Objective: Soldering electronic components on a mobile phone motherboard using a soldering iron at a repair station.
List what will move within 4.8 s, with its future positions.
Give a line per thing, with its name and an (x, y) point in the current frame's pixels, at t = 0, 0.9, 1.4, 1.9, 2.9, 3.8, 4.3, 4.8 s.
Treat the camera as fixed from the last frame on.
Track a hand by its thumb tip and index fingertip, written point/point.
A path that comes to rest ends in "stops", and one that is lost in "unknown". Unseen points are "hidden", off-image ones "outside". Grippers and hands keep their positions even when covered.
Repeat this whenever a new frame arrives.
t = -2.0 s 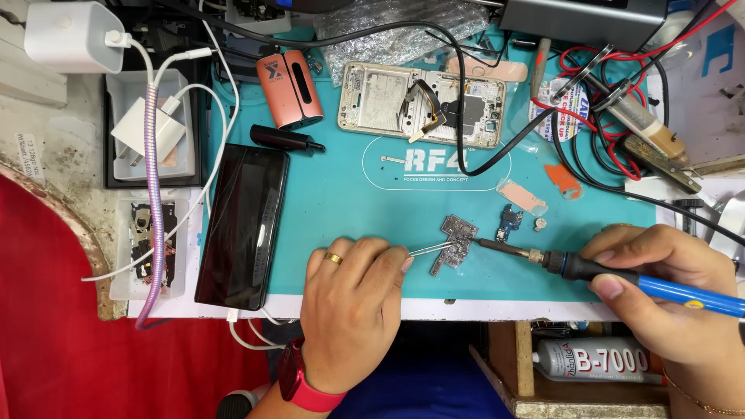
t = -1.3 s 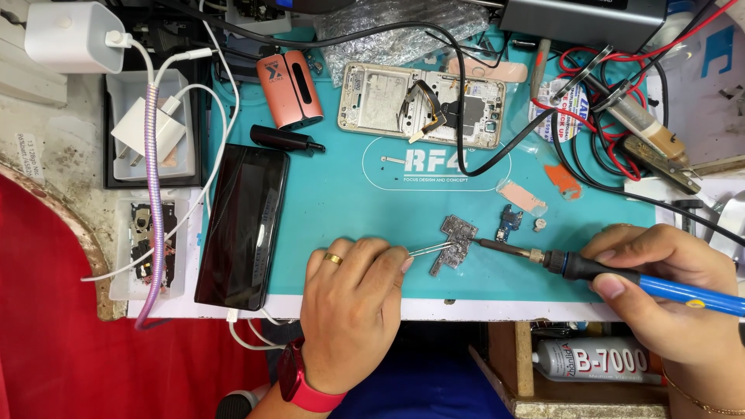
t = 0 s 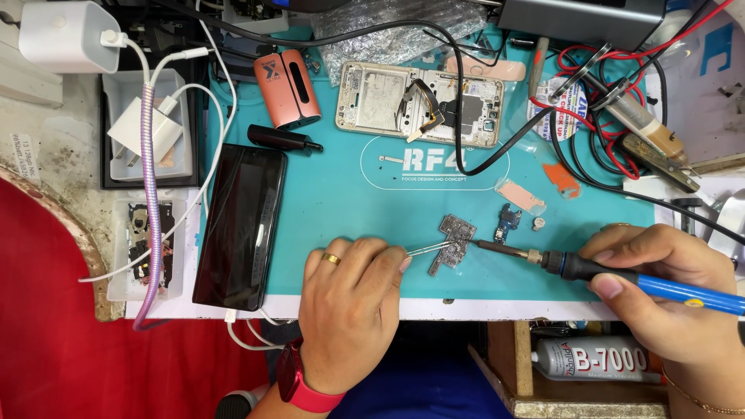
blue and black soldering iron: (605, 275) (624, 298) (594, 320) (593, 321) (597, 321) (590, 323) (577, 332) (577, 332)
right hand: (598, 279)/(614, 270) (642, 310)/(640, 292) (576, 323)/(599, 310) (572, 322)/(595, 314) (575, 322)/(601, 313) (567, 324)/(590, 314) (560, 338)/(580, 328) (556, 339)/(574, 326)

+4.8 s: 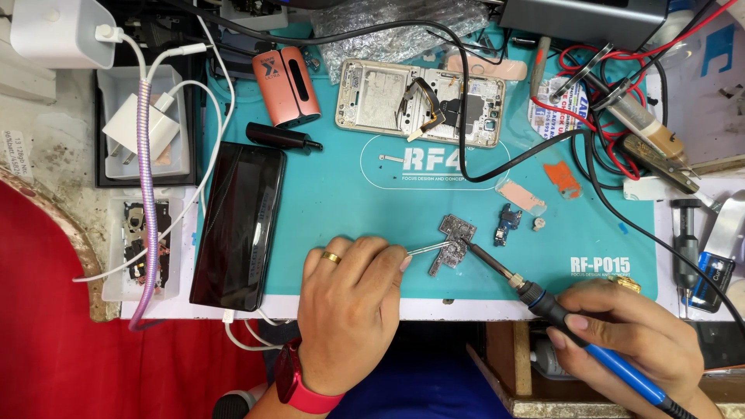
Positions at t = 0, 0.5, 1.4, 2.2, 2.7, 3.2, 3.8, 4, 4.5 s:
blue and black soldering iron: (576, 332) (580, 334) (580, 330) (586, 328) (651, 273) (609, 266) stops
right hand: (556, 339)/(574, 326) (561, 337)/(581, 323) (559, 334)/(579, 319) (561, 326)/(585, 316) (652, 286)/(662, 257) (603, 271)/(619, 263) (597, 273)/(609, 263) (598, 274)/(612, 266) (602, 277)/(614, 269)

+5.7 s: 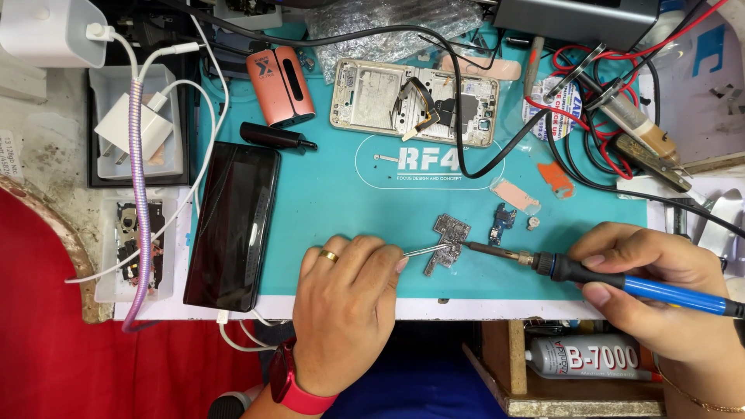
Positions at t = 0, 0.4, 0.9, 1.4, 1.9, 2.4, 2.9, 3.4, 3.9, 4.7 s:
blue and black soldering iron: (598, 278) (601, 277) (605, 275) (600, 278) (601, 278) (603, 274) (604, 275) (626, 269) (675, 249) outside
metal tweezers: (416, 253) (417, 252) (416, 253) (417, 252) (417, 252) (417, 252) (418, 252) (415, 253) (378, 226) hidden
left hand: (392, 257)/(396, 264) (393, 258)/(397, 263) (392, 257)/(396, 264) (391, 257)/(397, 264) (391, 257)/(397, 264) (393, 258)/(397, 263) (392, 258)/(396, 265) (395, 258)/(392, 260) (361, 244)/(364, 237) (532, 92)/(521, 112)
right hand: (589, 290)/(602, 273) (594, 287)/(605, 270) (600, 283)/(607, 268) (592, 288)/(601, 271) (596, 286)/(605, 272) (597, 282)/(607, 267) (598, 284)/(606, 269) (634, 267)/(642, 264) (698, 262)/(699, 243) outside

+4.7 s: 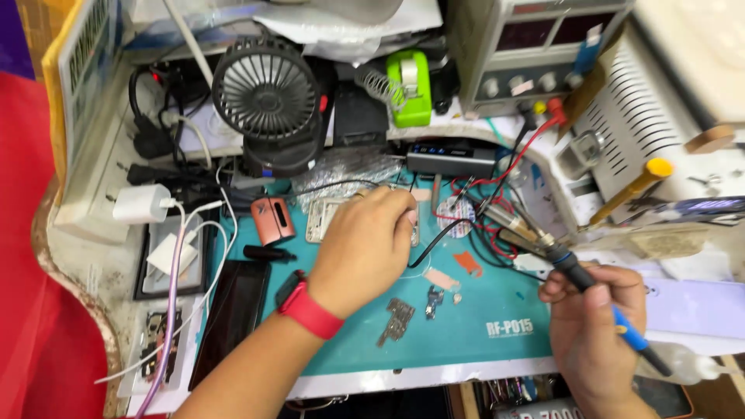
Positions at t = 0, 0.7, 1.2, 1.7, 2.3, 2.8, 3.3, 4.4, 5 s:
blue and black soldering iron: (591, 291) (600, 296) (610, 304) (617, 299) (549, 320) (546, 316) (547, 316) (554, 320) (555, 326)
flux syringe with metal plunger: (501, 216) (501, 216) (498, 211) (437, 189) (320, 291) (360, 288) (361, 291) (360, 181) (564, 181)
left hand: (406, 215)/(406, 225) (499, 216)/(459, 198) (494, 206)/(470, 178) (406, 173)/(395, 154) (255, 261)/(294, 237) (314, 255)/(339, 256) (316, 257)/(341, 258) (327, 175)/(369, 154) (589, 181)/(563, 186)
right hand: (598, 294)/(595, 275) (598, 303)/(607, 281) (606, 311)/(623, 284) (616, 307)/(633, 279) (568, 325)/(558, 310) (555, 320)/(549, 307) (555, 317)/(549, 307) (564, 318)/(554, 311) (556, 319)/(547, 316)

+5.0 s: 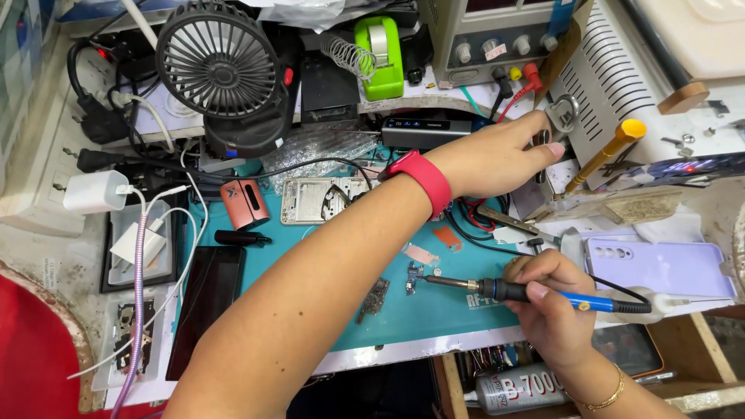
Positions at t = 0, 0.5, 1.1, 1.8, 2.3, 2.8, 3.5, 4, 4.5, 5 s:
blue and black soldering iron: (530, 294) (529, 294) (485, 311) (482, 311) (487, 310) (479, 317) stops
metal tweezers: hidden hidden (314, 283) (344, 297) (336, 300) (340, 299) stops
flux syringe with metal plunger: (540, 149) (503, 166) (463, 183) stops
left hand: (563, 147)/(538, 154) (539, 130)/(523, 137) (314, 294)/(313, 289) (331, 303)/(333, 303) (330, 301)/(327, 311) (319, 305)/(332, 307) (331, 302)/(333, 304) stops
right hand: (531, 288)/(523, 286) (534, 291)/(528, 286) (480, 314)/(484, 304) (477, 315)/(482, 305) (486, 315)/(487, 303) (473, 322)/(480, 310) (471, 328)/(478, 315) stops

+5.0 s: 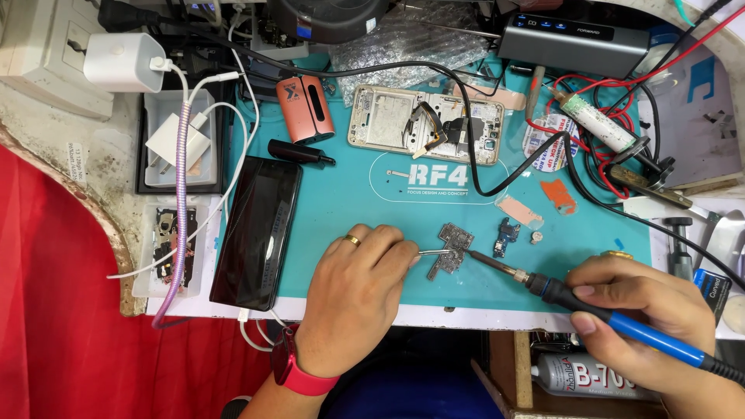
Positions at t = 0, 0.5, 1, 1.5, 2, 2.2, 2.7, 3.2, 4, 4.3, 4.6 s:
blue and black soldering iron: (588, 308) (589, 308) (590, 309) (600, 309) (666, 288) (674, 277) (673, 280) (669, 276) (619, 308) stops
metal tweezers: (427, 253) (427, 253) (427, 253) (427, 252) (466, 273) (469, 236) (466, 258) (473, 259) (436, 279) (443, 276) (443, 276)
small blue circuit board: (505, 236) (505, 236) (505, 236) (505, 236) (505, 236) (505, 236) (505, 236) (508, 238) (478, 261) stops
left hand: (404, 253)/(410, 255) (407, 253)/(409, 255) (403, 253)/(409, 257) (408, 254)/(410, 256) (441, 284)/(447, 275) (418, 250)/(451, 241) (445, 275)/(451, 267) (455, 270)/(458, 267) (420, 287)/(423, 279) (415, 285)/(428, 283) (406, 284)/(429, 279)
right hand: (576, 314)/(590, 301) (577, 315)/(591, 302) (578, 315)/(590, 301) (591, 315)/(600, 301) (673, 291)/(677, 276) (680, 282)/(687, 267) (680, 283)/(686, 271) (676, 280)/(682, 268) (622, 308)/(623, 301) (616, 307)/(616, 299) (610, 307)/(613, 297)

